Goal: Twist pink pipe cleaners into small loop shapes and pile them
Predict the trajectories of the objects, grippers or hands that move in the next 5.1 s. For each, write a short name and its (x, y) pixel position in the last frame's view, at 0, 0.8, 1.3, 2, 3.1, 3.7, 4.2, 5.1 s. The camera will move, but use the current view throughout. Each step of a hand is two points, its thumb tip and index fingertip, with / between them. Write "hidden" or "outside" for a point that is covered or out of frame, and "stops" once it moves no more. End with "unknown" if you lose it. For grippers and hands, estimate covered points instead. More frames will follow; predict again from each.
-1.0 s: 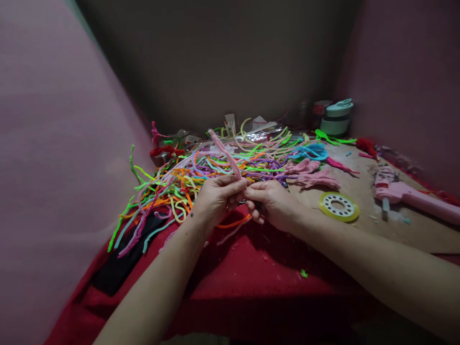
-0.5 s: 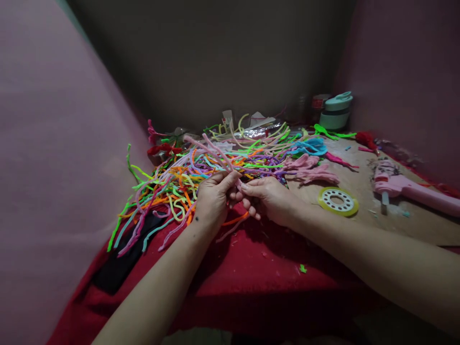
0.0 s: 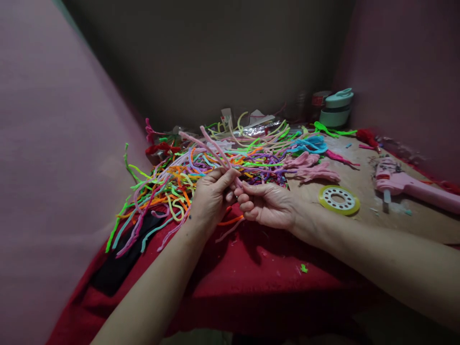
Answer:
pink pipe cleaner: (228, 167) (229, 168) (225, 170) (225, 171) (230, 175) (233, 173) (228, 176) (227, 184)
left hand: (237, 171)/(237, 177) (243, 177)/(236, 191) (239, 175)/(233, 184) (236, 176)/(233, 182) (242, 178)/(231, 186) (240, 177)/(234, 186) (230, 179)/(235, 174) (229, 190)/(233, 188)
right hand: (240, 189)/(237, 184) (240, 187)/(245, 201) (236, 185)/(243, 202) (242, 188)/(237, 194) (235, 190)/(245, 200) (239, 186)/(248, 196) (234, 190)/(241, 193) (231, 192)/(238, 199)

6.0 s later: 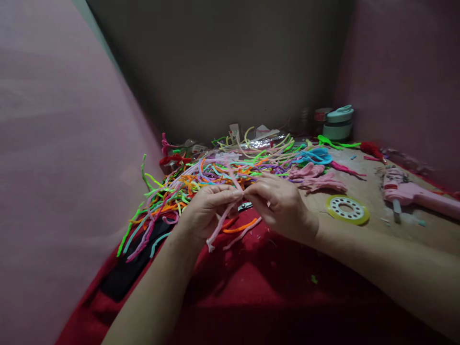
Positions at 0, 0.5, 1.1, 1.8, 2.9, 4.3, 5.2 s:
pink pipe cleaner: (238, 193) (239, 188) (242, 188) (247, 196) (243, 200) (245, 198) (243, 202)
left hand: (241, 194)/(238, 200) (245, 194)/(243, 199) (242, 191)/(242, 192) (241, 193)/(237, 199) stops
right hand: (247, 195)/(246, 204) (246, 194)/(247, 204) (245, 190)/(248, 200) (250, 190)/(246, 193) (241, 204)/(242, 211) (240, 202)/(249, 216) (244, 200)/(240, 209)

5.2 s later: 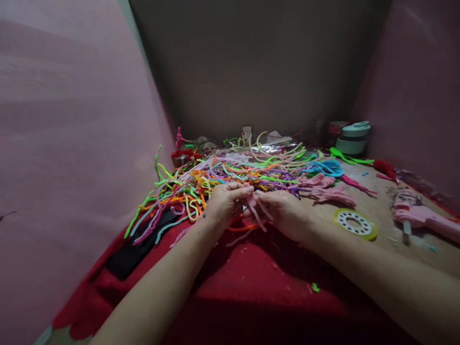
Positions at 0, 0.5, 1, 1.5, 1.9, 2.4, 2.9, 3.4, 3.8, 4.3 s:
pink pipe cleaner: (252, 202) (259, 195) (268, 187) (274, 185) (268, 186) (263, 187) (258, 188) (265, 184) (262, 187) (263, 188)
left hand: (256, 189)/(248, 196) (259, 185)/(256, 192) (270, 199)/(262, 211) (262, 200)/(266, 195) (265, 202)/(269, 205) (257, 196)/(256, 200) (257, 198)/(253, 202) (256, 192)/(251, 181) (263, 197)/(257, 199) (264, 198)/(256, 201)
right hand: (254, 200)/(249, 208) (254, 196)/(251, 200) (261, 188)/(261, 191) (269, 181)/(272, 178) (263, 191)/(269, 190) (265, 193)/(268, 198) (261, 197)/(260, 206) (265, 192)/(267, 197) (262, 197)/(265, 202) (258, 194)/(259, 196)

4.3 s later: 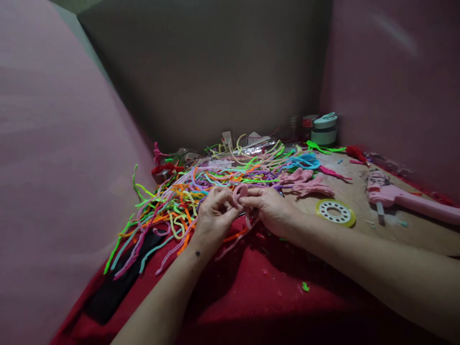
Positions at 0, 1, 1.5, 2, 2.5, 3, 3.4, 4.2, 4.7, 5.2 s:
pink pipe cleaner: (241, 195) (244, 196) (243, 193) (238, 189) (232, 186) (233, 189) (236, 192) (239, 194) (232, 192) (237, 190)
left hand: (244, 205)/(237, 210) (243, 218)/(241, 216) (240, 197)/(239, 205) (236, 197)/(236, 204) (234, 197)/(231, 202) (235, 199)/(232, 203) (238, 202)/(235, 205) (234, 207)/(238, 203) (236, 201)/(234, 199) (238, 200)/(239, 199)
right hand: (237, 203)/(239, 204) (241, 198)/(243, 200) (241, 188)/(242, 194) (238, 191)/(239, 197) (239, 189)/(244, 191) (237, 194)/(237, 201) (240, 197)/(240, 208) (240, 203)/(240, 209) (237, 194)/(239, 204) (237, 196)/(238, 204)

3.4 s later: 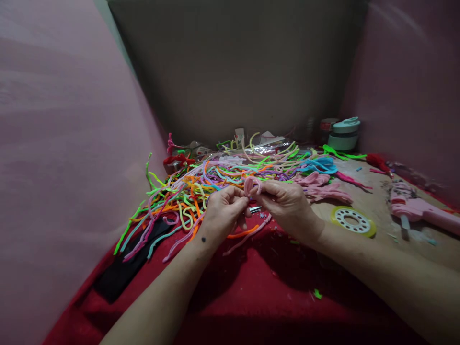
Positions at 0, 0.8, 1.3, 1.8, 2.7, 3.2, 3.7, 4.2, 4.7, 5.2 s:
pink pipe cleaner: (252, 188) (254, 191) (247, 188) (253, 187) (257, 193) (257, 195) (252, 189) (243, 202) (247, 203) (248, 204)
left hand: (253, 198)/(248, 202) (247, 203)/(252, 200) (250, 197)/(248, 195) (253, 196)/(253, 196) (254, 198)/(253, 195) (261, 206)/(257, 209) (256, 199)/(249, 203) (246, 193)/(244, 201) (247, 194)/(244, 204) (251, 195)/(246, 205)
right hand: (255, 193)/(254, 205) (254, 199)/(253, 206) (253, 190)/(253, 201) (253, 192)/(253, 201) (254, 190)/(256, 196) (256, 188)/(259, 195) (253, 189)/(253, 202) (241, 204)/(251, 221) (246, 202)/(261, 220) (250, 203)/(246, 206)

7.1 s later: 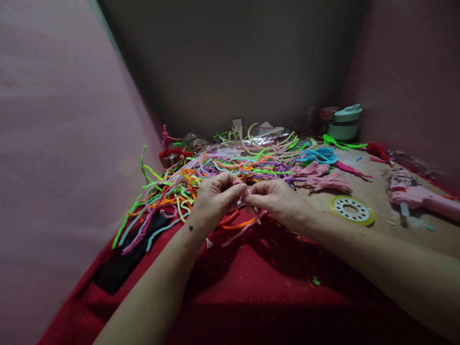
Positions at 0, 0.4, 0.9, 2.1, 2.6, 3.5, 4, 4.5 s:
pink pipe cleaner: (244, 195) (247, 197) (246, 198) (257, 171) (258, 172) (260, 176) (252, 185) (253, 195)
left hand: (247, 186)/(241, 190) (248, 187)/(241, 192) (246, 183)/(238, 194) (264, 190)/(262, 195) (272, 194)/(264, 205) (256, 182)/(257, 198) (251, 181)/(252, 184) (256, 183)/(256, 188)
right hand: (243, 198)/(252, 212) (242, 199)/(253, 216) (245, 206)/(258, 216) (252, 173)/(254, 185) (252, 178)/(256, 190) (255, 176)/(259, 190) (248, 188)/(258, 201) (252, 198)/(260, 203)

